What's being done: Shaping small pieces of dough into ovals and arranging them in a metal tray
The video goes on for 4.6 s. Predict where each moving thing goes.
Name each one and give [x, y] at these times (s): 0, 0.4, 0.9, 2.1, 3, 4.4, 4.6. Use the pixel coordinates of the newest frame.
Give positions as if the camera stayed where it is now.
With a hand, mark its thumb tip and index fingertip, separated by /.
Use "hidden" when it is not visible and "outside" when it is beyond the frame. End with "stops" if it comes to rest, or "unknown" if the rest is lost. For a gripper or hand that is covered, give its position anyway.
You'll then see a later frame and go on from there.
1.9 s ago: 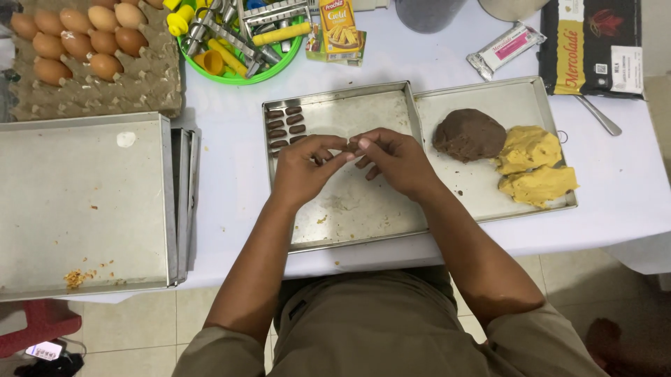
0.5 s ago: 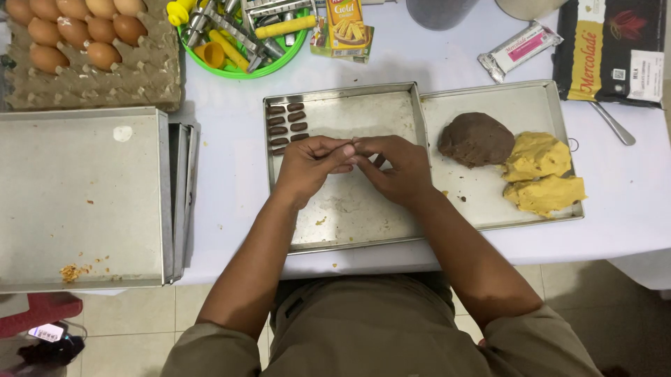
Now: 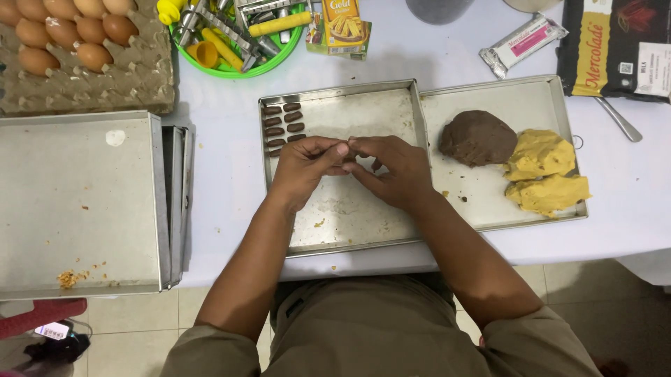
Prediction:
left hand: [346, 146]/[346, 145] [350, 152]/[348, 147] [352, 156]/[351, 148] [297, 123]/[360, 112] [273, 136]/[318, 99] [243, 137]/[301, 88] [243, 139]/[297, 90]
right hand: [352, 160]/[351, 142] [353, 159]/[352, 146] [363, 149]/[361, 138] [339, 174]/[327, 158] [331, 230]/[308, 201] [332, 190]/[319, 147] [326, 194]/[316, 147]

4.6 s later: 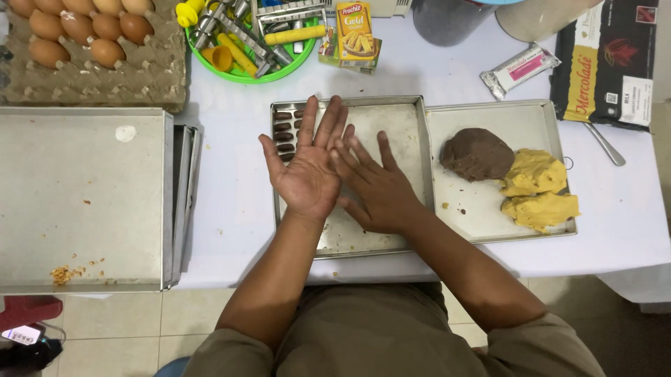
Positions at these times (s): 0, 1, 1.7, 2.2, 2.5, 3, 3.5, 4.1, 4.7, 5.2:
small brown dough oval: hidden hidden hidden hidden [337, 166] [350, 177] [353, 177] [373, 156] [345, 155] [313, 154]
left hand: [257, 142]/[312, 98] [262, 140]/[320, 97] [263, 138]/[323, 93] [268, 133]/[332, 94] [273, 129]/[334, 97] [308, 125]/[370, 113] [314, 124]/[371, 114] [369, 147]/[389, 151] [346, 160]/[343, 156] [316, 159]/[310, 145]
right hand: [335, 200]/[328, 154] [334, 215]/[323, 169] [338, 201]/[329, 157] [333, 228]/[318, 183] [350, 195]/[347, 148] [349, 189]/[344, 159] [350, 185]/[348, 164] [368, 164]/[373, 142] [392, 156]/[388, 132] [392, 156]/[389, 135]

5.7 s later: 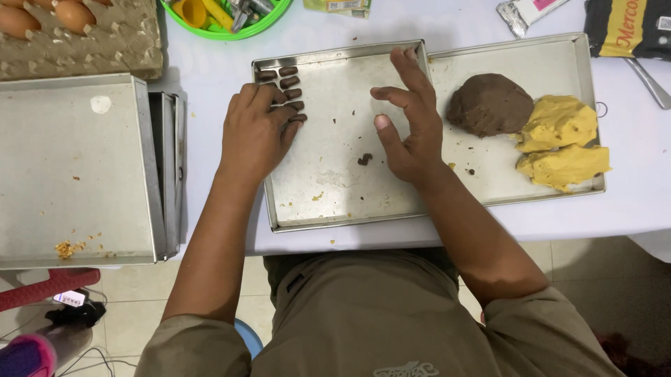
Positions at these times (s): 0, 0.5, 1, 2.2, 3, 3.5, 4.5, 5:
brown dough scraps: [365, 159] [365, 159] [365, 159] [361, 160] [437, 153] [486, 149] hidden hidden
left hand: [299, 120]/[293, 113] [280, 121]/[277, 107] [268, 127]/[271, 120] [267, 119]/[268, 111] [254, 126]/[265, 118] [255, 125]/[265, 118] [261, 121]/[265, 128] [260, 120]/[263, 130]
right hand: [380, 114]/[374, 95] [381, 113]/[373, 95] [379, 113]/[372, 99] [355, 167]/[352, 152] [347, 139]/[346, 141] [482, 151]/[485, 142] [491, 134]/[501, 117] [485, 144]/[488, 141]

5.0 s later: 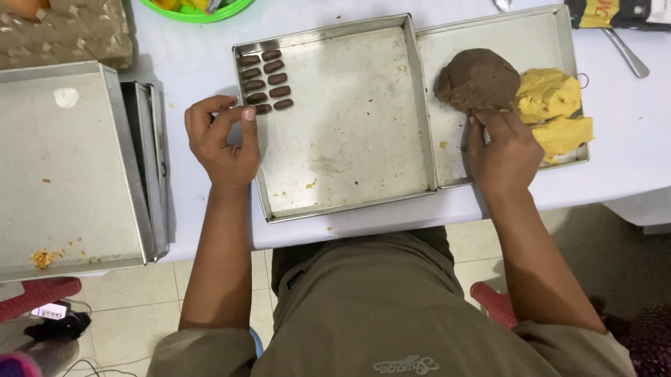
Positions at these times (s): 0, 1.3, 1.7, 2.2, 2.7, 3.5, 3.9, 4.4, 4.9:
small brown dough oval: hidden [314, 120] [329, 109] [347, 94] [337, 96] [331, 99] [337, 102] [341, 105] [339, 108]
left hand: [247, 107]/[250, 118] [285, 68]/[322, 67] [252, 78]/[328, 56] [335, 88]/[345, 75] [342, 103]/[338, 92] [326, 96]/[333, 95] [337, 110]/[338, 103] [341, 114]/[342, 104] [332, 103]/[337, 97]
right hand: [474, 121]/[478, 119] [323, 130]/[322, 114] [320, 138]/[309, 118] [341, 109]/[345, 85] [346, 103]/[342, 93] [357, 101]/[357, 101] [341, 109]/[334, 101] [342, 110]/[346, 106] [360, 96]/[356, 89]

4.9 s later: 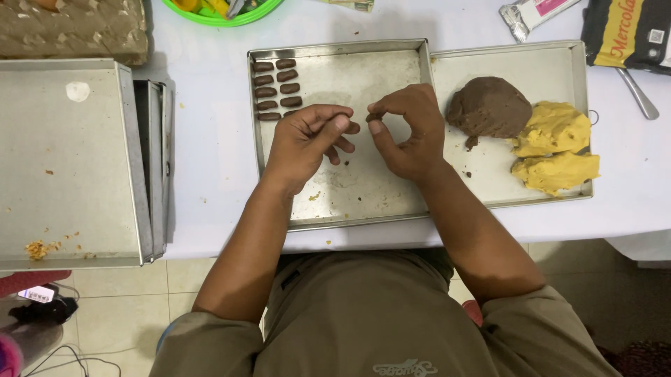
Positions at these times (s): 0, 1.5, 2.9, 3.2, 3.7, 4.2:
small brown dough oval: [351, 125] hidden [324, 125] [324, 134] [334, 143] [340, 145]
left hand: [345, 120]/[350, 113] [279, 101]/[345, 70] [239, 100]/[311, 51] [244, 101]/[318, 56] [286, 83]/[358, 68] [301, 87]/[367, 78]
right hand: [374, 117]/[371, 110] [333, 158]/[323, 99] [330, 164]/[320, 106] [335, 175]/[319, 114] [339, 152]/[327, 124] [338, 160]/[331, 128]

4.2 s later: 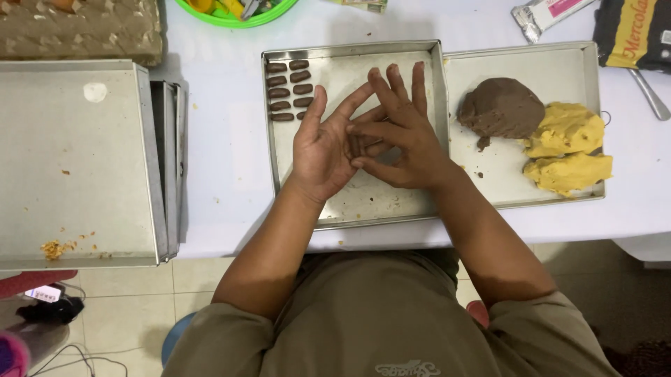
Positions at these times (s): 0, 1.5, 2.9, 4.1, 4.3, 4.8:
small brown dough oval: [354, 146] [354, 143] [341, 132] [349, 147] [351, 146] [358, 144]
left hand: [318, 88]/[382, 79] [312, 83]/[376, 76] [281, 88]/[350, 63] [318, 86]/[379, 79] [321, 85]/[380, 80] [351, 144]/[352, 135]
right hand: [352, 160]/[346, 128] [354, 149]/[342, 128] [344, 164]/[339, 119] [350, 151]/[348, 136] [352, 150]/[354, 143] [353, 152]/[357, 135]

